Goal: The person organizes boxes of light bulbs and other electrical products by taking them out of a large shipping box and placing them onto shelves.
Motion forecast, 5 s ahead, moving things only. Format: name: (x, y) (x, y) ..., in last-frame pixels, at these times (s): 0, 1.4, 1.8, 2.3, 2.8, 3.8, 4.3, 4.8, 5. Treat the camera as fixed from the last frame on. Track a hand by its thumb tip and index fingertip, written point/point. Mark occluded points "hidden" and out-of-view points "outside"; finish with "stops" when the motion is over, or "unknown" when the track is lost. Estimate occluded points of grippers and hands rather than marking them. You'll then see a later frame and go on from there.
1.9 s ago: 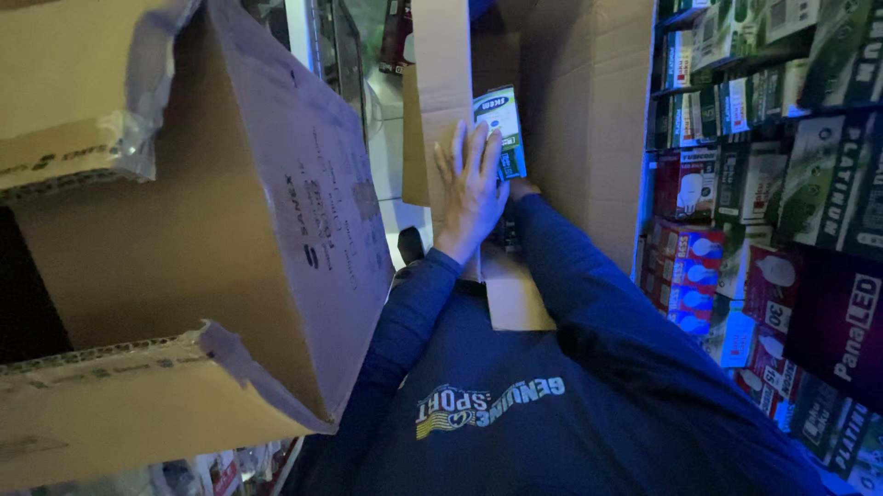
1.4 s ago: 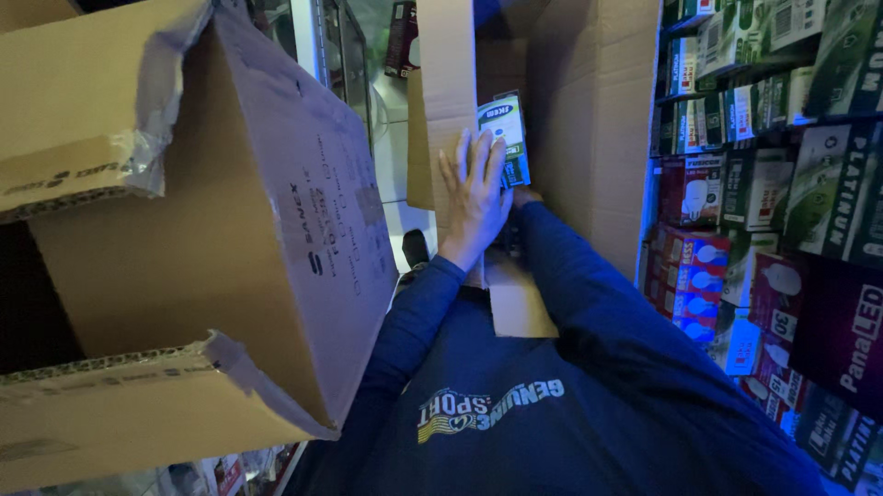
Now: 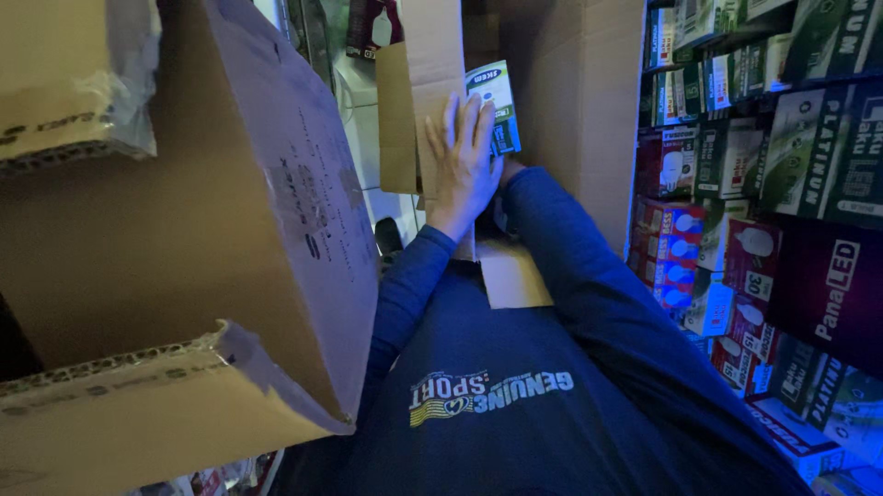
white and green SKEM bulb box: (494, 109) (595, 221) (574, 305) (527, 455) outside outside outside outside outside
white and green Platinum bulb box: hidden (487, 108) (500, 232) (481, 425) (541, 487) outside outside outside outside
red and white Yusicom bulb box: hidden (663, 102) (666, 196) (632, 366) outside outside outside outside outside
left hand: (498, 159)/(489, 103) (498, 179)/(420, 141) (501, 297)/(443, 249) (470, 456)/(434, 421) outside/(503, 463) outside outside outside outside
right hand: (463, 128)/(454, 111) (660, 173)/(749, 130) (662, 290)/(727, 252) (592, 437)/(675, 440) outside outside outside outside outside

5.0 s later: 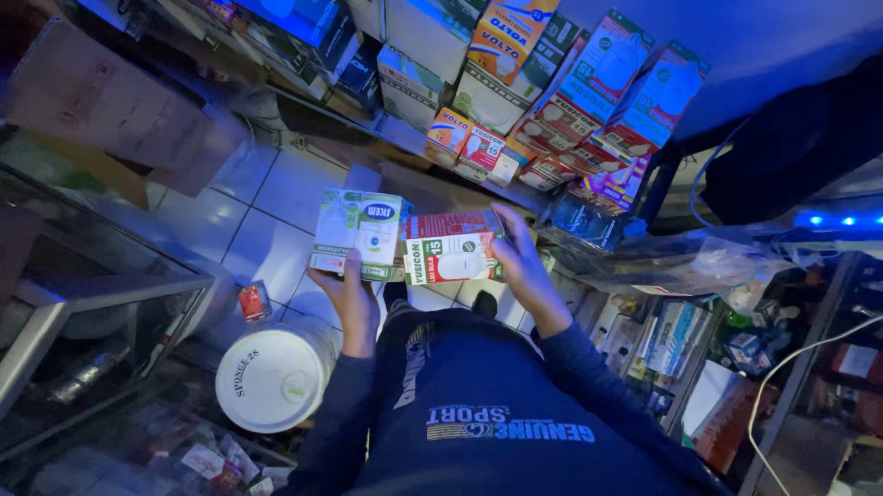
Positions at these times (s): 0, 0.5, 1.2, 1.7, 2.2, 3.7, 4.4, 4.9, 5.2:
white and green SKEM bulb box: (378, 236) (401, 214) (392, 199) (407, 196) (428, 175) (445, 178) (497, 176) (500, 163) (496, 145)
white and green Platinum bulb box: (337, 231) (372, 220) (334, 170) (362, 155) (384, 131) (377, 90) (447, 43) (469, 69) (467, 47)
red and white Yusicom bulb box: (454, 248) (478, 198) (462, 141) (471, 126) (471, 123) (472, 107) (472, 107) hidden hidden
left hand: (353, 256)/(323, 248) (377, 236)/(346, 233) (365, 211)/(336, 204) (382, 205)/(358, 202) (402, 182)/(371, 179) (398, 185)/(366, 162) (430, 128)/(406, 86) (450, 123)/(430, 94) (432, 125)/(423, 99)
right hand: (494, 241)/(493, 207) (509, 212)/(507, 199) (492, 160)/(496, 156) (499, 146)/(498, 152) (498, 162)/(498, 163) (469, 176)/(468, 156) (529, 179)/(522, 169) (527, 179)/(524, 181) (518, 167)/(516, 161)

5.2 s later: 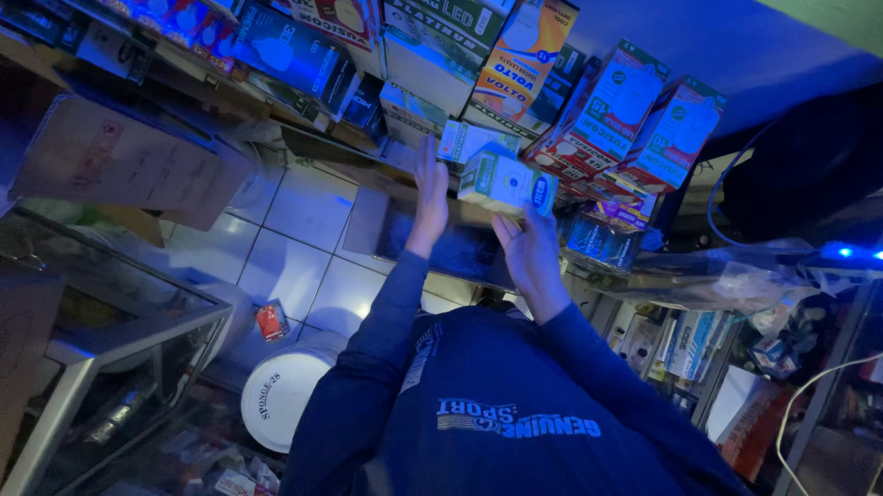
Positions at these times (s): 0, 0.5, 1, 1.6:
white and green SKEM bulb box: (508, 185) (497, 165) (485, 169) (488, 169)
left hand: (442, 167)/(430, 139) (459, 186)/(446, 152) (457, 165)/(440, 146) (468, 157)/(441, 123)
right hand: (532, 208)/(529, 200) (525, 195)/(525, 186) (492, 205)/(529, 169) (486, 218)/(531, 172)

